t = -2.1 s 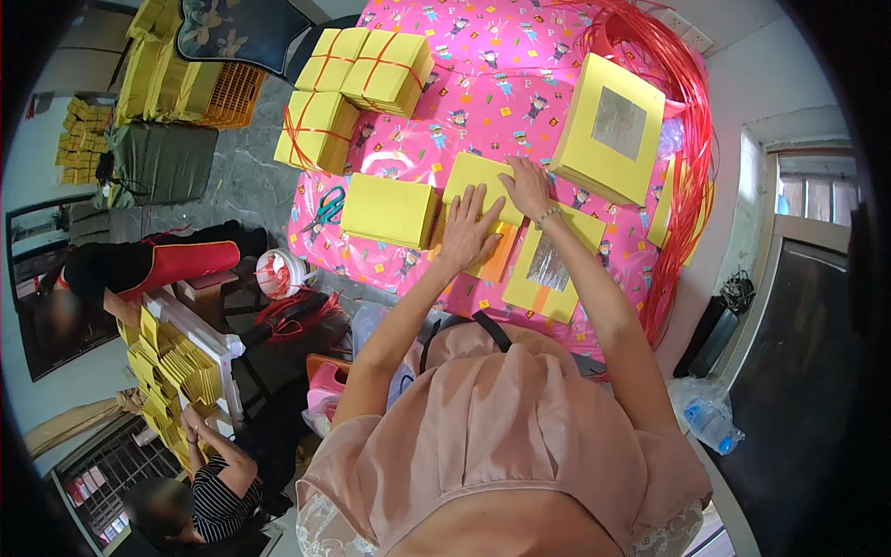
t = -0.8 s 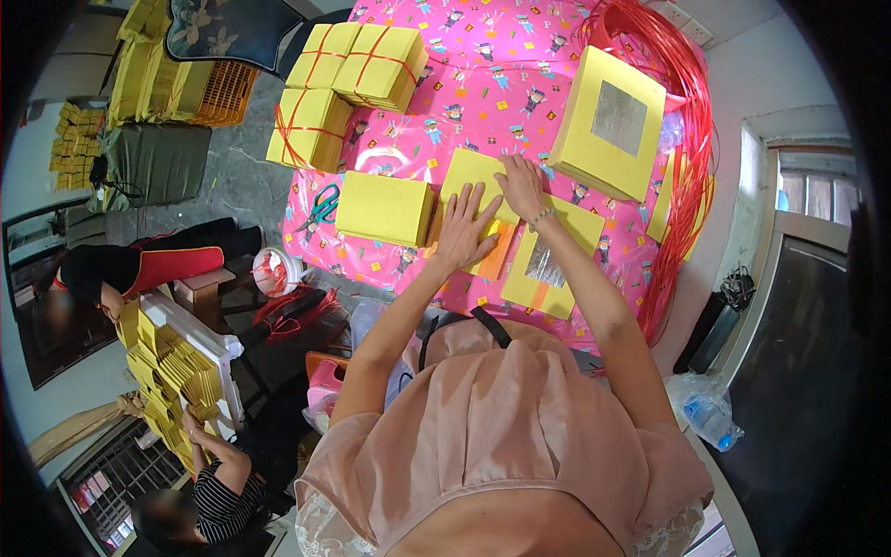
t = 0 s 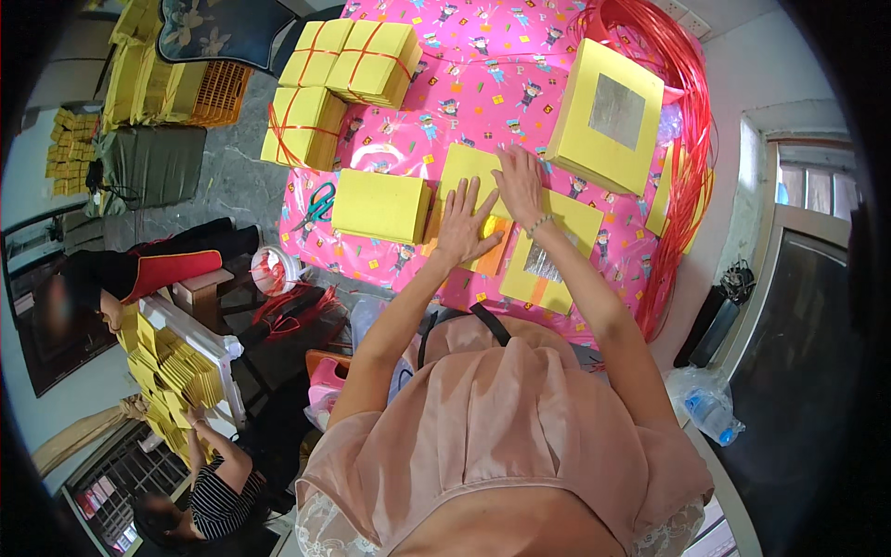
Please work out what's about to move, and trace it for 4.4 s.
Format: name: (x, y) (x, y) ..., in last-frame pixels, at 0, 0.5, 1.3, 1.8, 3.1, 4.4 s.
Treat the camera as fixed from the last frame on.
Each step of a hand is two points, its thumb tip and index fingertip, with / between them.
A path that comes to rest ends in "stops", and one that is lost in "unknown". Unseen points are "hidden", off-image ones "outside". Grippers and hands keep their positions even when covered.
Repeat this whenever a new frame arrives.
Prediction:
folded yellow gold-foil joss paper: (479, 178) (485, 179) (485, 180) (488, 179) (480, 177) (374, 211)
left hand: (502, 234)/(495, 190) (504, 237)/(498, 190) (499, 234)/(486, 184) (502, 234)/(490, 185) (491, 189)/(441, 172) (370, 216)/(346, 207)
right hand: (496, 167)/(501, 152) (498, 218)/(505, 214) (506, 214)/(514, 220) (497, 214)/(509, 211) (508, 204)/(508, 193) (413, 211)/(429, 197)

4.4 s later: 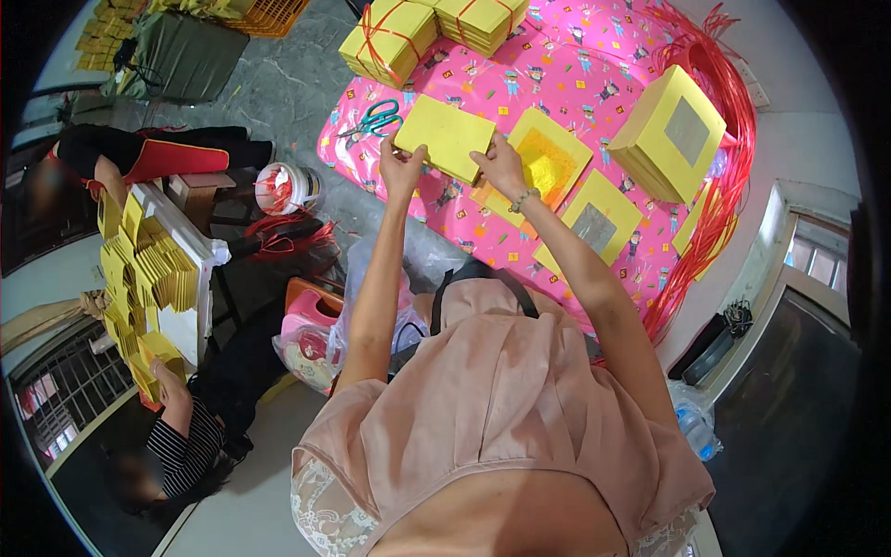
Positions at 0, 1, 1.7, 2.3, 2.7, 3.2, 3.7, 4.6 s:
left hand: (424, 147)/(400, 132) (454, 159)/(432, 125) (478, 164)/(476, 134) (542, 267)/(553, 253) (541, 265)/(551, 253) (544, 264)/(551, 255) (545, 268)/(553, 257) (567, 258)/(596, 243)
right hand: (468, 156)/(485, 149) (519, 195)/(527, 189) (570, 289)/(583, 272) (571, 281)/(574, 276) (574, 276)/(575, 275) (576, 276)/(577, 275) (577, 275)/(579, 275) (610, 237)/(613, 232)

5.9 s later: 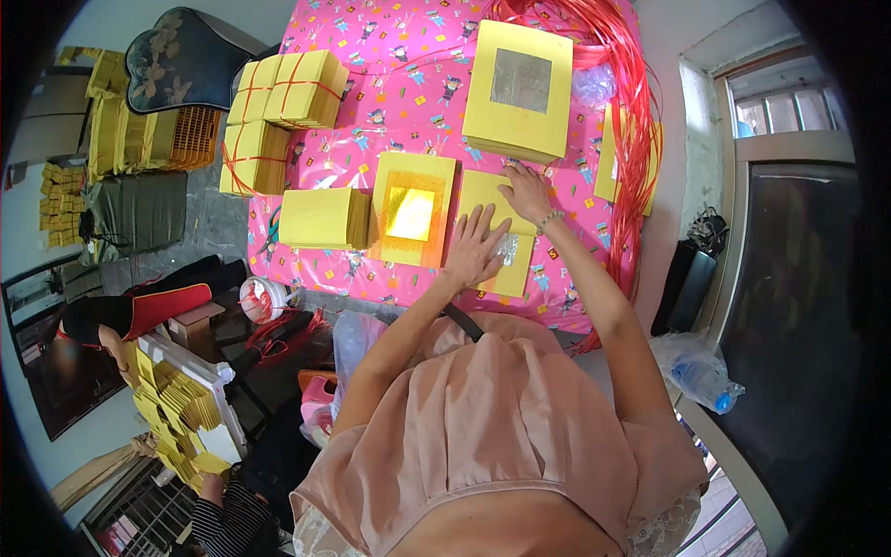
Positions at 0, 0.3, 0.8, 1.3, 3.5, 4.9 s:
yellow silver-foil joss paper: (498, 201) (499, 202) (502, 202) (501, 204) (571, 249) (583, 260)
silver-foil joss paper with orange stripe: (505, 253) (505, 253) (505, 253) (505, 253) (505, 253) (497, 237)
right hand: (500, 189)/(504, 173) (500, 188)/(503, 173) (506, 226)/(511, 221) (510, 233)/(517, 231) (589, 266)/(601, 253) (516, 256)/(525, 232)

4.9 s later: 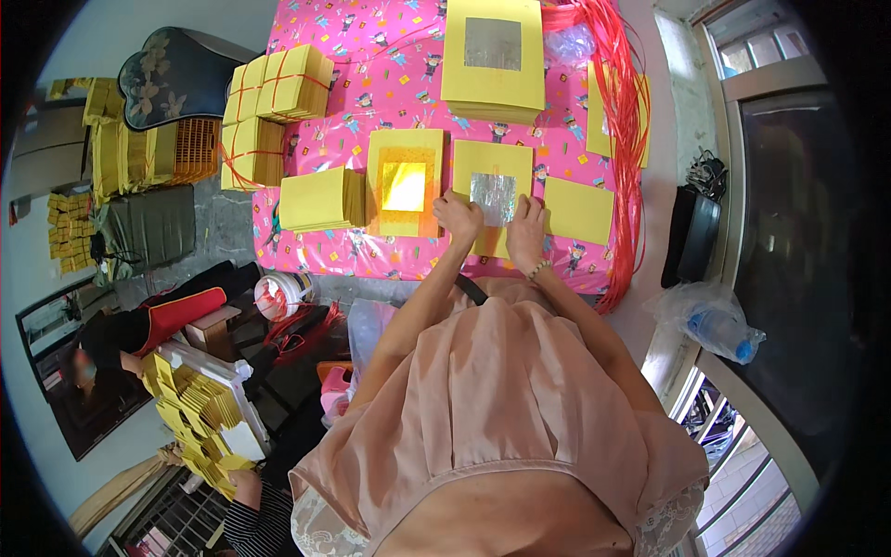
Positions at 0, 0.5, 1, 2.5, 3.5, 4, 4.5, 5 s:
silver-foil joss paper with orange stripe: (491, 198) (499, 200) (497, 200) (517, 202) (492, 38) (495, 42) (499, 49) (501, 75)
tall stack of silver-foil joss paper: (493, 54) (493, 54) (493, 54) (493, 54) (493, 54) (493, 54) (498, 55) (499, 84)
left hand: (471, 206)/(448, 192) (483, 206)/(464, 191) (481, 197)/(457, 187) (499, 214)/(496, 175) (473, 31)/(461, 26) (411, 48)/(430, 56) (451, 71)/(470, 76) (450, 98)/(472, 104)
right hand: (518, 221)/(524, 196) (518, 224)/(532, 194) (518, 226)/(531, 198) (524, 228)/(544, 195) (527, 65)/(539, 63) (556, 85)/(547, 93) (539, 106)/(532, 108) (542, 109)/(528, 113)

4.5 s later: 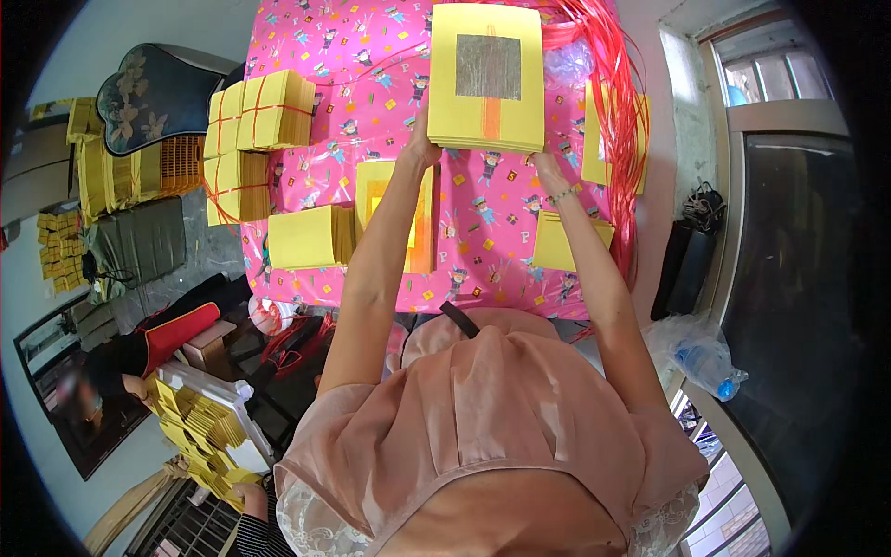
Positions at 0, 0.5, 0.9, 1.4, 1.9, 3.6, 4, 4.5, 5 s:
silver-foil joss paper with orange stripe: (487, 68) (490, 98) (492, 116) (481, 116) (508, 125) (485, 204) (476, 229) stops
tall stack of silver-foil joss paper: (487, 84) (489, 113) (489, 128) (482, 127) (505, 133) (484, 213) (474, 244) (476, 254) (476, 254)
left hand: (437, 96)/(457, 100) (436, 125)/(459, 130) (432, 137)/(454, 139) (418, 223)/(443, 218) (453, 198)/(484, 188) (451, 274)/(470, 264) (405, 292)/(438, 266) (411, 279)/(448, 250) (453, 311)/(438, 292)
right hand: (529, 129)/(522, 129) (533, 136)/(518, 138) (539, 145)/(514, 154) (542, 84)/(523, 98) unknown

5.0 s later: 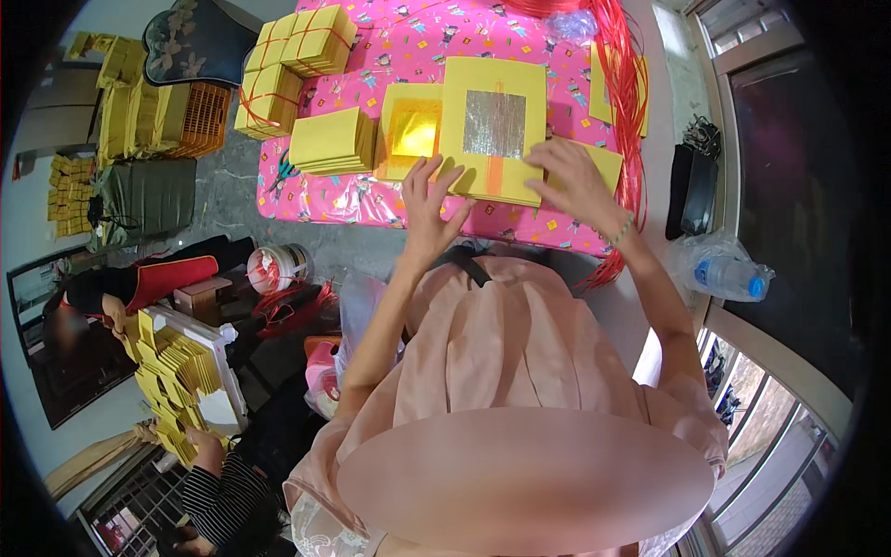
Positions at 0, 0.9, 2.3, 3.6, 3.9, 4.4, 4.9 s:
silver-foil joss paper with orange stripe: (494, 124) (493, 124) (495, 119) (497, 99) stops
left hand: (468, 200)/(456, 168) (468, 188)/(466, 178) (473, 171)/(467, 134) (518, 145)/(519, 98) (523, 146)/(519, 101) (517, 152)/(514, 110) (510, 150)/(501, 94)
right hand: (535, 179)/(535, 157) (529, 188)/(532, 185) (535, 162)/(539, 154) (497, 78)/(500, 67) (500, 77)/(500, 62) (517, 118)/(521, 115) (517, 126)/(522, 120)

